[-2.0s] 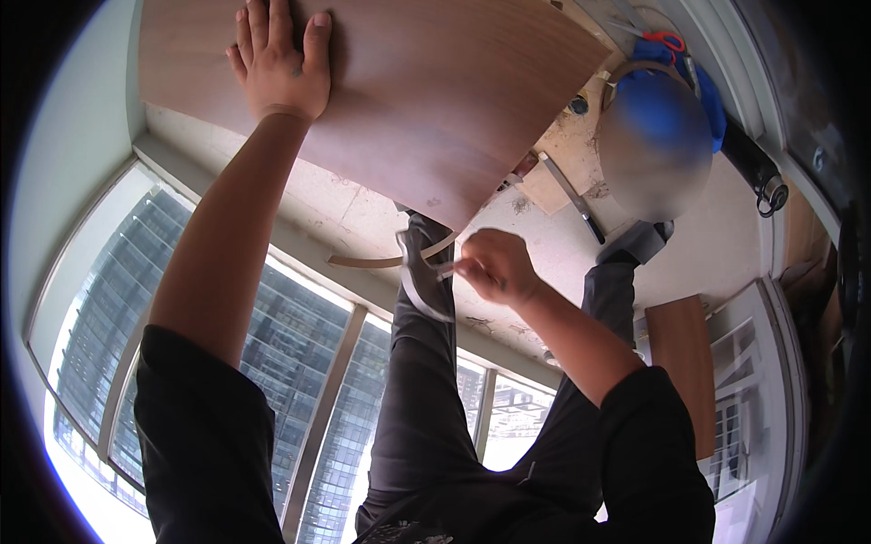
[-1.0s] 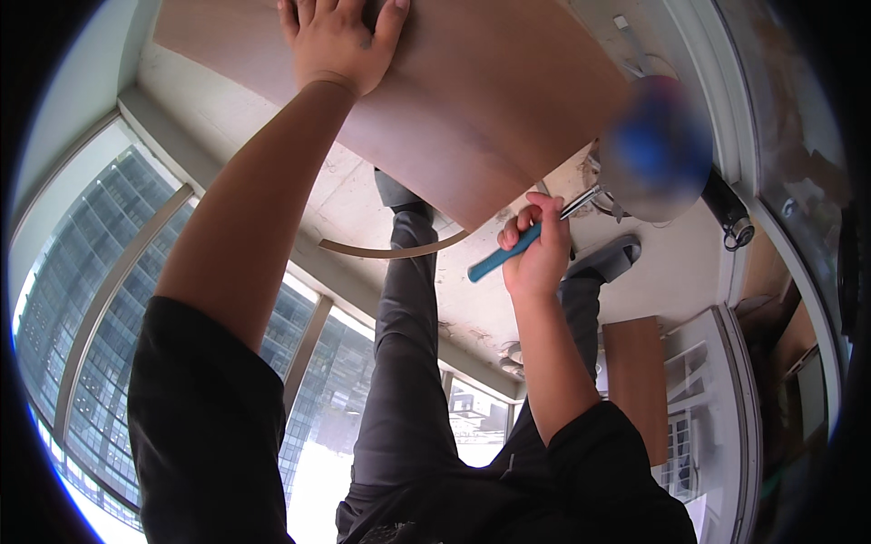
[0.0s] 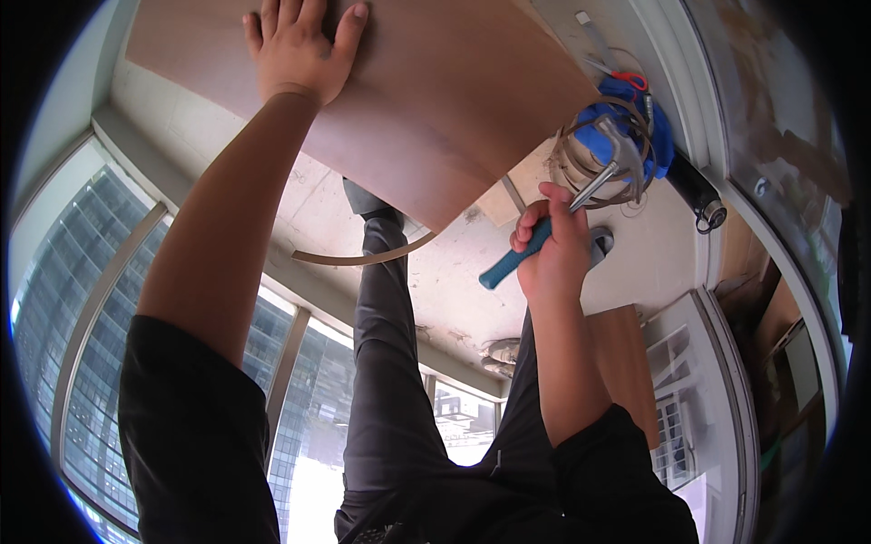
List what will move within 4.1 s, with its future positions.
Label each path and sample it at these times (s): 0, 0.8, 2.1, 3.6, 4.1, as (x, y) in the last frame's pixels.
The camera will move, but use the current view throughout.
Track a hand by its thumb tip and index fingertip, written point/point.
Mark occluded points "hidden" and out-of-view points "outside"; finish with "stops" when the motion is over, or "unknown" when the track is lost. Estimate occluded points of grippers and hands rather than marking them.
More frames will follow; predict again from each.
claw hammer with teal handle: (568, 208) (576, 185) (574, 180) (500, 215) (447, 246)
right hand: (567, 190)/(548, 189) (592, 178)/(569, 188) (584, 172)/(560, 186) (485, 187)/(481, 195) (447, 223)/(437, 238)

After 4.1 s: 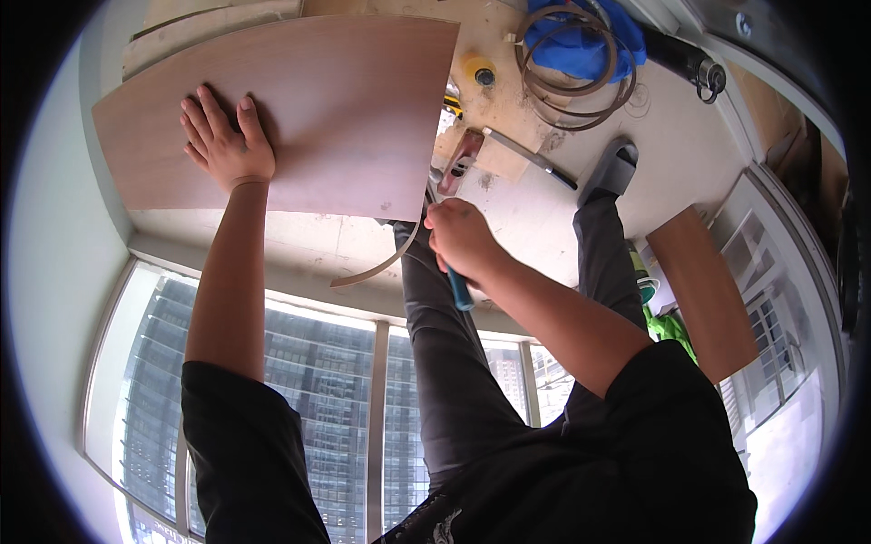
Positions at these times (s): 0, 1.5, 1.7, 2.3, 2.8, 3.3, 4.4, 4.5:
claw hammer with teal handle: (441, 228) (433, 194) (439, 170) (449, 126) (434, 160) (521, 189) (434, 77) (432, 83)
right hand: (431, 208)/(429, 225) (411, 208)/(414, 211) (414, 186)/(417, 190) (422, 137)/(427, 143) (424, 176)/(428, 175) (518, 212)/(522, 204) (461, 77)/(464, 103) (458, 83)/(463, 109)

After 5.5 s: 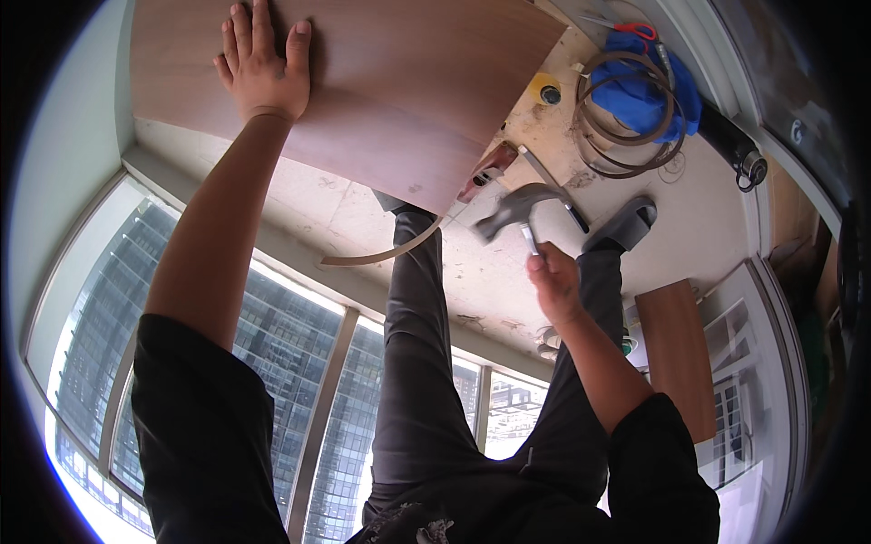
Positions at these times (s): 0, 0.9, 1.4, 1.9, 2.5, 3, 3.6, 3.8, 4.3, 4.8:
claw hammer with teal handle: (532, 245) (568, 170) (555, 180) stops
red-handled scissors: (622, 27) (622, 27) (622, 27) (622, 27) (649, 43) (626, 125) (649, 420) (634, 434) (688, 389) (688, 404)
right hand: (523, 255)/(530, 265) (572, 186)/(576, 177) (555, 191)/(559, 192) (603, 75)/(604, 63) (606, 29)/(603, 21) (627, 95)/(617, 93) (637, 378)/(637, 376) (623, 395)/(621, 397) (673, 366)/(670, 368) (680, 381)/(679, 374)

